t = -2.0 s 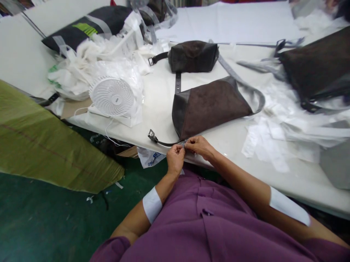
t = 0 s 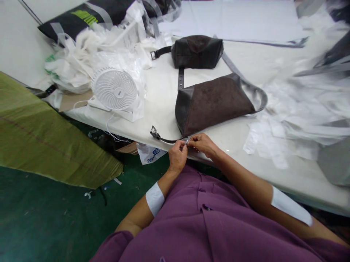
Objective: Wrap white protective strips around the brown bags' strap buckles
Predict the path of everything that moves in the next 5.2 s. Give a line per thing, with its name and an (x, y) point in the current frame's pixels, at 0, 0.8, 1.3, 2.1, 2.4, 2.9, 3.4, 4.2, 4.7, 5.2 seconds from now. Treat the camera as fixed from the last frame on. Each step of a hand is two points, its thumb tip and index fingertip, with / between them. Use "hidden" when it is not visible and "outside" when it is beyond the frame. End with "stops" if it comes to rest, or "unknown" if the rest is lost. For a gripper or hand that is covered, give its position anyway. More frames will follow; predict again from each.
brown suede bag with dark strap: (213, 103) (213, 104) (216, 106) (217, 106) (216, 105) (216, 105) (215, 105) (220, 107) (225, 108) (227, 108)
white protective strip: (186, 143) (186, 144) (192, 164) (197, 168) (197, 168) (202, 169) (209, 149) (231, 162) (214, 152) (215, 152)
left hand: (186, 146)/(187, 146) (187, 146)/(185, 145) (195, 149)/(191, 148) (200, 152)/(199, 151) (201, 150)/(198, 150) (206, 150)/(195, 150) (199, 149)/(196, 152) (214, 155)/(210, 160) (219, 147)/(215, 151) (221, 147)/(218, 140)
right hand: (185, 143)/(191, 146) (187, 143)/(189, 146) (198, 148)/(197, 143) (200, 147)/(202, 145) (204, 143)/(206, 141) (200, 147)/(202, 149) (207, 146)/(210, 148) (213, 149)/(214, 150) (215, 150)/(214, 152) (215, 152)/(213, 152)

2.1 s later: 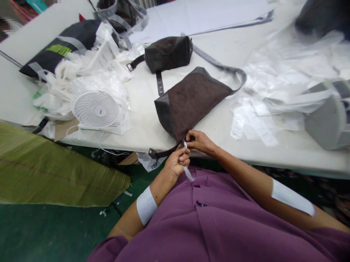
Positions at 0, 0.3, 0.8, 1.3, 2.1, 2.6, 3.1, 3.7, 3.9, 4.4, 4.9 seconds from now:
brown suede bag with dark strap: (191, 102) (190, 102) (189, 101) (188, 102) (193, 103) (197, 103) (200, 102) (197, 103) (197, 102) (198, 103) (193, 102)
white protective strip: (186, 166) (187, 166) (190, 165) (192, 145) (215, 153) (199, 146) (200, 146) (201, 145) (203, 147) (205, 151) (211, 156)
left hand: (187, 149)/(185, 149) (186, 148)/(184, 148) (190, 147)/(182, 149) (185, 146)/(183, 151) (197, 150)/(196, 155) (199, 141)/(198, 146) (201, 140)/(200, 134) (197, 152)/(201, 143) (201, 147)/(202, 143) (212, 166)/(213, 162) (185, 149)/(184, 145)
right hand: (186, 145)/(188, 142) (190, 140)/(191, 137) (184, 145)/(187, 147) (190, 143)/(194, 144) (198, 144)/(199, 144) (200, 144)/(200, 146) (202, 146)/(201, 147) (204, 145)/(203, 147) (205, 145)/(204, 147) (206, 142)/(201, 141) (190, 143)/(192, 144)

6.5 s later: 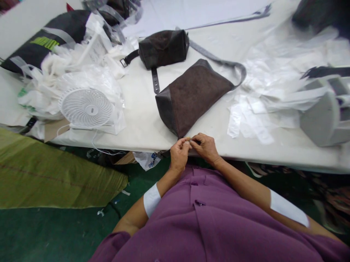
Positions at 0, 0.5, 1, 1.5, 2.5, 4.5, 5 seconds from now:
brown suede bag with dark strap: (192, 96) (191, 97) (193, 97) (192, 96) (190, 101) (287, 41) (287, 41)
brown suede bag with dark strap: (164, 49) (164, 49) (164, 49) (164, 49) (164, 49) (166, 48) (168, 62)
white protective strip: (189, 144) (195, 140) (213, 159) (209, 159) (203, 160) hidden hidden
left hand: (188, 143)/(189, 140) (189, 149)/(192, 141) (191, 152)/(190, 145) (191, 147)/(190, 144) (182, 159)/(184, 155) (150, 30)/(149, 35) (152, 68)/(146, 60)

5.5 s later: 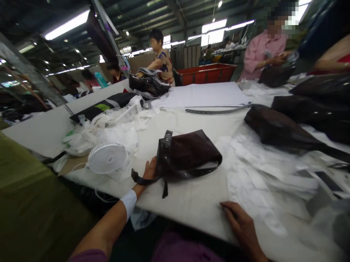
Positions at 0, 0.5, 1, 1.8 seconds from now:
brown suede bag with dark strap: (187, 154) (184, 158) (184, 159) (185, 163)
left hand: (159, 169)/(160, 159) (175, 218)/(183, 207) unknown
right hand: (226, 211)/(222, 206) (227, 213)/(220, 208) (284, 237)/(274, 225) outside/(260, 258)

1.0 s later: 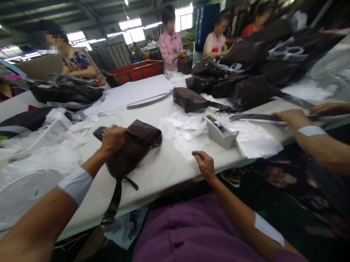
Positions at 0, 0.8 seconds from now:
right hand: (196, 157)/(192, 154) (195, 180)/(192, 176)

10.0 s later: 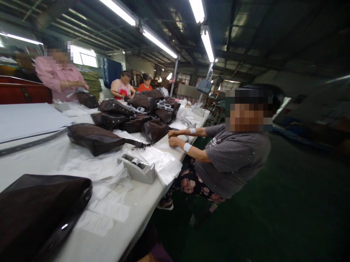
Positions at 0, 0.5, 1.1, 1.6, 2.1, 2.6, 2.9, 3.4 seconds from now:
brown suede bag with dark strap: (38, 215) (38, 215) (38, 215) outside outside outside outside outside

